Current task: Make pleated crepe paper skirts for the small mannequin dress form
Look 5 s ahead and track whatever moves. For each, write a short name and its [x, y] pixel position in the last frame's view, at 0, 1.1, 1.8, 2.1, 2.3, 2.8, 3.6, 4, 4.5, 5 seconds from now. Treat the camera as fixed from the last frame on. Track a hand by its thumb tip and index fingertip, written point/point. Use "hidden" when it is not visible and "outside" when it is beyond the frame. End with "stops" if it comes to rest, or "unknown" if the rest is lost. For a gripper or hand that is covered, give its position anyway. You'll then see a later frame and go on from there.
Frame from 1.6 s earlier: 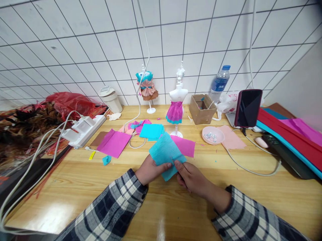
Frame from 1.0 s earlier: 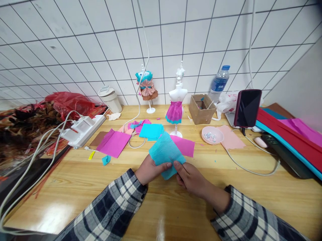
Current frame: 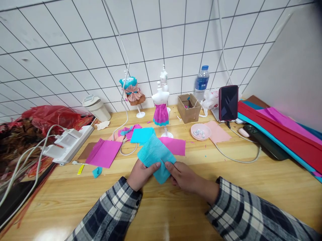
left hand: [161, 163]/[160, 153] [157, 159]/[159, 151] [162, 163]/[161, 155] [163, 165]/[162, 157] [164, 166]/[162, 155] [157, 161]/[159, 151] [162, 164]/[161, 155] [160, 162]/[158, 152] [163, 163]/[154, 140] [164, 163]/[155, 140]

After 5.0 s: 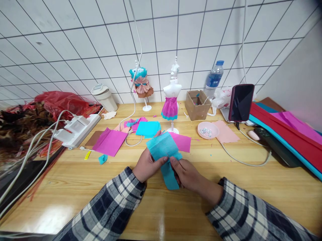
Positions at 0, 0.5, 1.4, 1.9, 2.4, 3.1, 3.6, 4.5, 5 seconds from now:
black thread snips: [177, 178] [177, 176] [170, 156] hidden hidden hidden hidden hidden hidden
left hand: [170, 157]/[161, 133] [170, 157]/[155, 131] [165, 151]/[156, 131] [167, 154]/[159, 133] [168, 154]/[158, 133] [171, 156]/[163, 135] [165, 151]/[161, 135] [169, 156]/[163, 136] [167, 156]/[163, 137]
right hand: [171, 157]/[176, 178] [172, 156]/[176, 176] [171, 157]/[172, 174] [170, 156]/[176, 172] [171, 157]/[175, 172] [171, 156]/[175, 171] [171, 157]/[175, 176] stops

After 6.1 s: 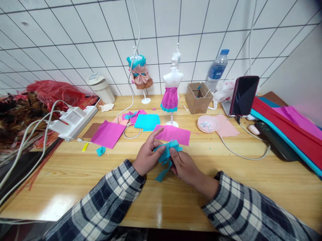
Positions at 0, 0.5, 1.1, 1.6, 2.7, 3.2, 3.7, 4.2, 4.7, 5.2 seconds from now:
turquoise crepe paper piece: [167, 151] [166, 151] [166, 152] [165, 154] [148, 152] [143, 152] [147, 153] stops
turquoise crepe paper offcut: hidden hidden hidden hidden [174, 153] [174, 163] [166, 156] [129, 118] [129, 120] [127, 121]
black thread snips: [173, 161] [172, 162] [172, 162] [172, 162] [180, 171] [177, 162] [181, 159] [177, 153] [176, 154] [165, 175]
thin white tape roll: [132, 131] [132, 131] [132, 131] [132, 131] [132, 131] [132, 131] [132, 131] [132, 131] [132, 131] [125, 133]
left hand: [166, 146]/[161, 128] [165, 144]/[160, 127] [165, 145]/[159, 128] [165, 146]/[159, 127] [143, 142]/[138, 129] [134, 143]/[133, 133] [171, 176]/[164, 145] [128, 118]/[130, 116] [126, 128]/[129, 122] [120, 140]/[124, 141]
right hand: [170, 148]/[173, 169] [170, 148]/[172, 169] [171, 147]/[172, 166] [170, 148]/[173, 169] [182, 173]/[183, 180] [179, 163]/[176, 163] [169, 163]/[171, 164] [169, 154]/[166, 147] [169, 155]/[165, 149] [168, 179]/[158, 167]

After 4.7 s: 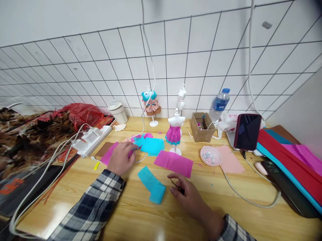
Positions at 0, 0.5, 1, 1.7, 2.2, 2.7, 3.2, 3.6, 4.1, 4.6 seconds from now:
turquoise crepe paper piece: [152, 185] [151, 185] [157, 189] [169, 195] [171, 193] [167, 188] [167, 191] [169, 192] [171, 191] [168, 187]
black thread snips: [178, 187] [166, 209] [159, 219] [197, 182] [185, 175] [186, 166] stops
thin white tape roll: [139, 156] [134, 157] [143, 177] [147, 182] [148, 184] [144, 183] [138, 174] [131, 169] stops
left hand: [135, 153]/[138, 147] [128, 165]/[132, 166] [148, 194]/[156, 185] [160, 203]/[165, 187] [158, 207]/[164, 190] [150, 198]/[158, 189] [148, 189]/[150, 181] [163, 212]/[165, 198] [165, 207]/[165, 196] [157, 186]/[157, 187]
right hand: [171, 188]/[168, 180] [168, 215]/[160, 199] [164, 219]/[150, 202] [190, 191]/[191, 175] [187, 178]/[186, 170] [180, 202]/[170, 192] [182, 204]/[177, 196] [182, 203]/[179, 198] [181, 194]/[182, 196] [179, 190]/[183, 193]

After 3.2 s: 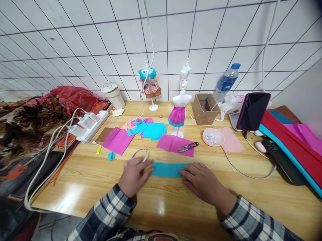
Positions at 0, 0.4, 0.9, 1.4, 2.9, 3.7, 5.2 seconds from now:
turquoise crepe paper piece: [170, 169] [173, 170] [174, 169] [170, 167] [174, 167] [177, 167] [178, 167]
thin white tape roll: [140, 157] [133, 151] stops
left hand: [152, 169]/[153, 162] [167, 187]/[168, 175] [169, 183]/[169, 174] [160, 166]/[160, 167] [183, 203]/[181, 170] [187, 202]/[182, 171] [189, 198]/[189, 172]
right hand: [184, 180]/[180, 174] [184, 179]/[182, 175] [184, 172]/[184, 174] [181, 168]/[185, 171] [185, 170]/[185, 167] [192, 167]/[194, 171] [211, 181]/[203, 167]

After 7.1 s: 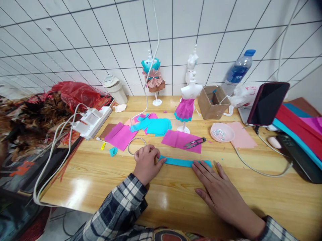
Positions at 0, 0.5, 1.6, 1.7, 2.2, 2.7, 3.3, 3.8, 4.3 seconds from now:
turquoise crepe paper piece: [184, 163] [181, 161] [181, 159] [181, 159] [184, 169] [186, 169] [181, 169] [178, 169] [177, 176]
left hand: [164, 158]/[159, 158] [161, 157]/[157, 153] [174, 187]/[173, 163] [175, 187]/[173, 162] [161, 170]/[165, 157] [161, 166]/[161, 166] [168, 168]/[170, 161] [163, 169]/[167, 171] [164, 179]/[168, 177]
right hand: [198, 188]/[192, 167] [174, 185]/[169, 164] [198, 179]/[194, 158] [201, 177]/[197, 158] [209, 174]/[203, 165] [213, 173]/[212, 175] [200, 172]/[199, 174] [197, 175]/[186, 164] [191, 179]/[184, 179]

